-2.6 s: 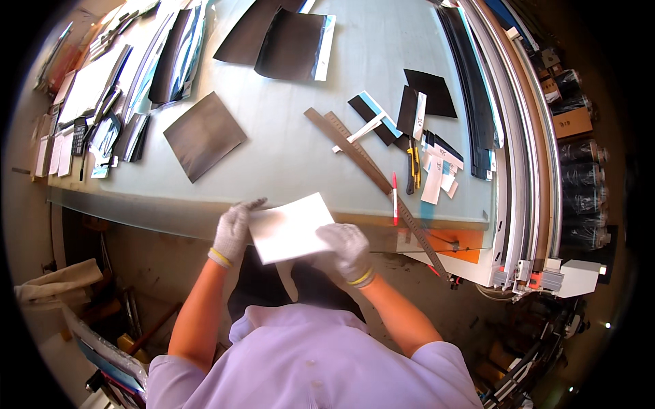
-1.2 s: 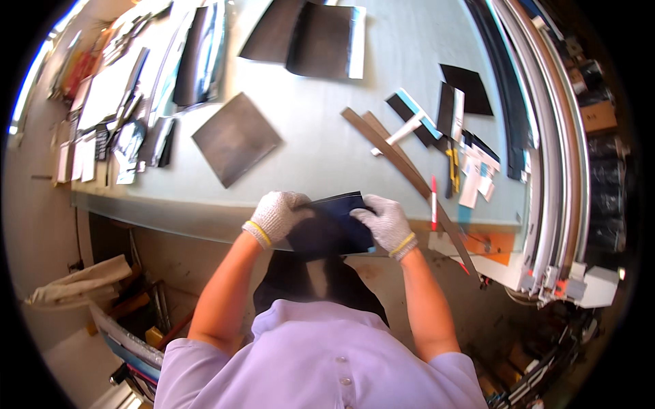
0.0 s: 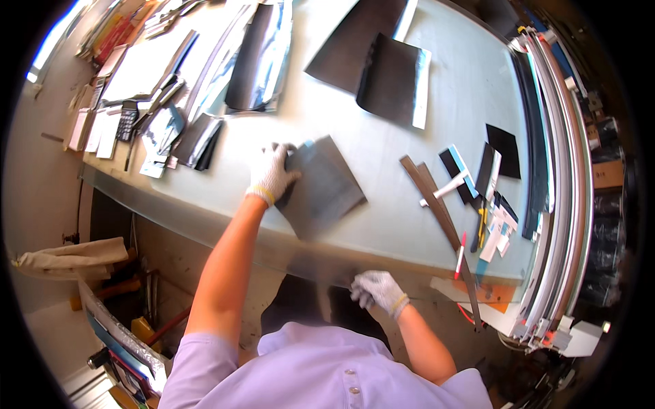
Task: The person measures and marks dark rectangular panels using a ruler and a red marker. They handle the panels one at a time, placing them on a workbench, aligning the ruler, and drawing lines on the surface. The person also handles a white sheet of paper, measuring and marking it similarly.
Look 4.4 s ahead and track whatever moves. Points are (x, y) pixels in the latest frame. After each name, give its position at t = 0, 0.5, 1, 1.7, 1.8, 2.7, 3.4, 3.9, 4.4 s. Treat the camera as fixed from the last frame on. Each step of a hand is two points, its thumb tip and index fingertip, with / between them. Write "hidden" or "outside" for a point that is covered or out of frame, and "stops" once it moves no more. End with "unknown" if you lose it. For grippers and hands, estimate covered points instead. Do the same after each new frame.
dark panel stack with white backing: (319, 187) (396, 271) (405, 252) (317, 213) (319, 210) (329, 215) stops
long steel ruler: (455, 241) (455, 241) (455, 241) (455, 241) (455, 241) (472, 276) (389, 237) (391, 253) (391, 248)
red and white marker: (460, 257) (460, 257) (460, 257) (456, 245) (462, 265) (478, 322) (429, 255) (438, 268) (440, 261)
left hand: (297, 177)/(291, 151) (371, 264)/(372, 230) (380, 247)/(386, 239) (300, 192)/(304, 185) (308, 182)/(314, 169) (361, 259)/(370, 247) (304, 256)/(301, 226) (301, 253)/(304, 227) (308, 247)/(306, 215)
right hand: (356, 277)/(354, 286) (402, 295)/(401, 296) (417, 260)/(416, 252) (449, 256)/(453, 241) (461, 264)/(464, 252) (480, 317)/(483, 314) (420, 261)/(427, 247) (428, 276)/(434, 261) (430, 270)/(435, 256)

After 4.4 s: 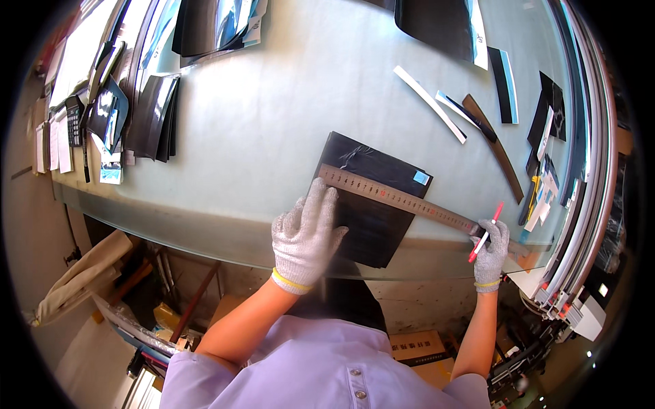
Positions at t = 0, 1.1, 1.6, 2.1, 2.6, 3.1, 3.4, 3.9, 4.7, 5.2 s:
dark panel stack with white backing: (368, 199) (368, 199) (368, 199) (368, 199) (368, 199) (367, 205) (378, 174) stops
long steel ruler: (430, 212) (424, 215) (432, 214) (432, 214) (432, 214) (383, 241) (401, 219) (415, 225) (418, 218) (430, 229)
red and white marker: (486, 232) (488, 237) (440, 230) (436, 228) (437, 228) (436, 297) (445, 284) (463, 266) (469, 257) (415, 266)
left hand: (335, 231)/(330, 194) (331, 231)/(325, 189) (325, 225)/(317, 186) (325, 225)/(315, 187) (324, 227)/(315, 189) (324, 219)/(327, 182) (338, 192)/(337, 155) (338, 256)/(335, 219) (340, 256)/(336, 216) (334, 252)/(328, 214)
right hand: (473, 240)/(481, 225) (472, 242)/(484, 231) (411, 207)/(421, 200) (402, 203)/(412, 199) (407, 202)/(415, 199) (426, 288)/(440, 276) (435, 275)/(447, 257) (453, 257)/(462, 241) (458, 249)/(467, 232) (394, 244)/(402, 236)

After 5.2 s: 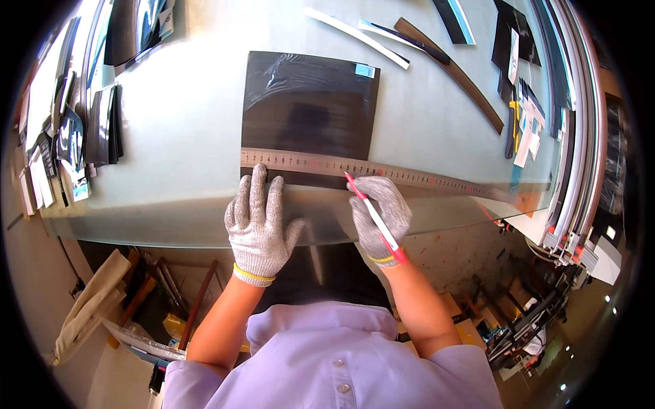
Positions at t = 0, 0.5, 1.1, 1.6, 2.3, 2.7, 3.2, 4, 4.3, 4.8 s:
dark panel stack with white backing: (309, 120) (309, 120) (309, 120) (313, 138) (367, 177) (362, 182) (337, 177) (368, 112) (368, 127) (277, 111)
long steel ruler: (391, 173) (391, 173) (398, 149) (448, 114) stops
red and white marker: (376, 217) (375, 214) (404, 177) (469, 138) stops
left hand: (296, 220)/(276, 179) (293, 220)/(274, 179) (294, 219)/(277, 180) (283, 119)/(274, 63) (308, 188)/(324, 167) (308, 177)/(325, 162) (293, 167)/(308, 151) (283, 136)/(284, 93) (325, 167)/(318, 133) (240, 129)/(228, 107)
right hand: (354, 199)/(358, 187) (345, 192)/(350, 186) (400, 161)/(398, 138) (396, 233)/(396, 239) (399, 196)/(403, 177) (399, 187)/(394, 174) (377, 178)/(376, 161) (391, 169)/(403, 186) (383, 178)/(396, 198) (300, 158)/(306, 177)

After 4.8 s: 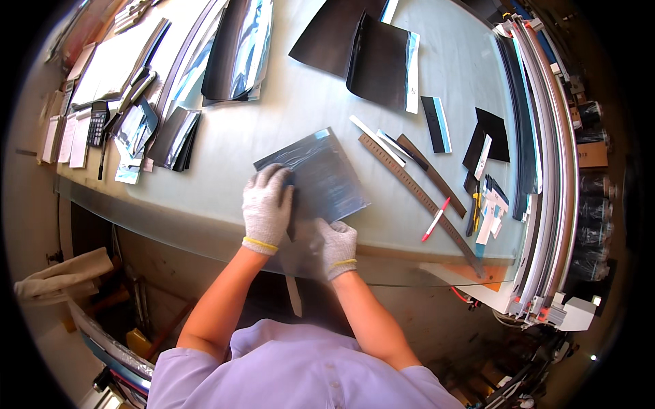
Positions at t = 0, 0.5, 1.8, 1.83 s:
dark panel stack with white backing: (314, 182) (298, 182) stops
short brown metal ruler: (433, 174) (433, 174) (310, 177) (310, 175)
left hand: (288, 186)/(285, 169) (293, 182)/(290, 168) (297, 191)/(300, 165) (297, 191)/(300, 164)
right hand: (319, 217)/(320, 231) (430, 201)/(431, 198) (348, 244)/(347, 228) (348, 244)/(346, 227)

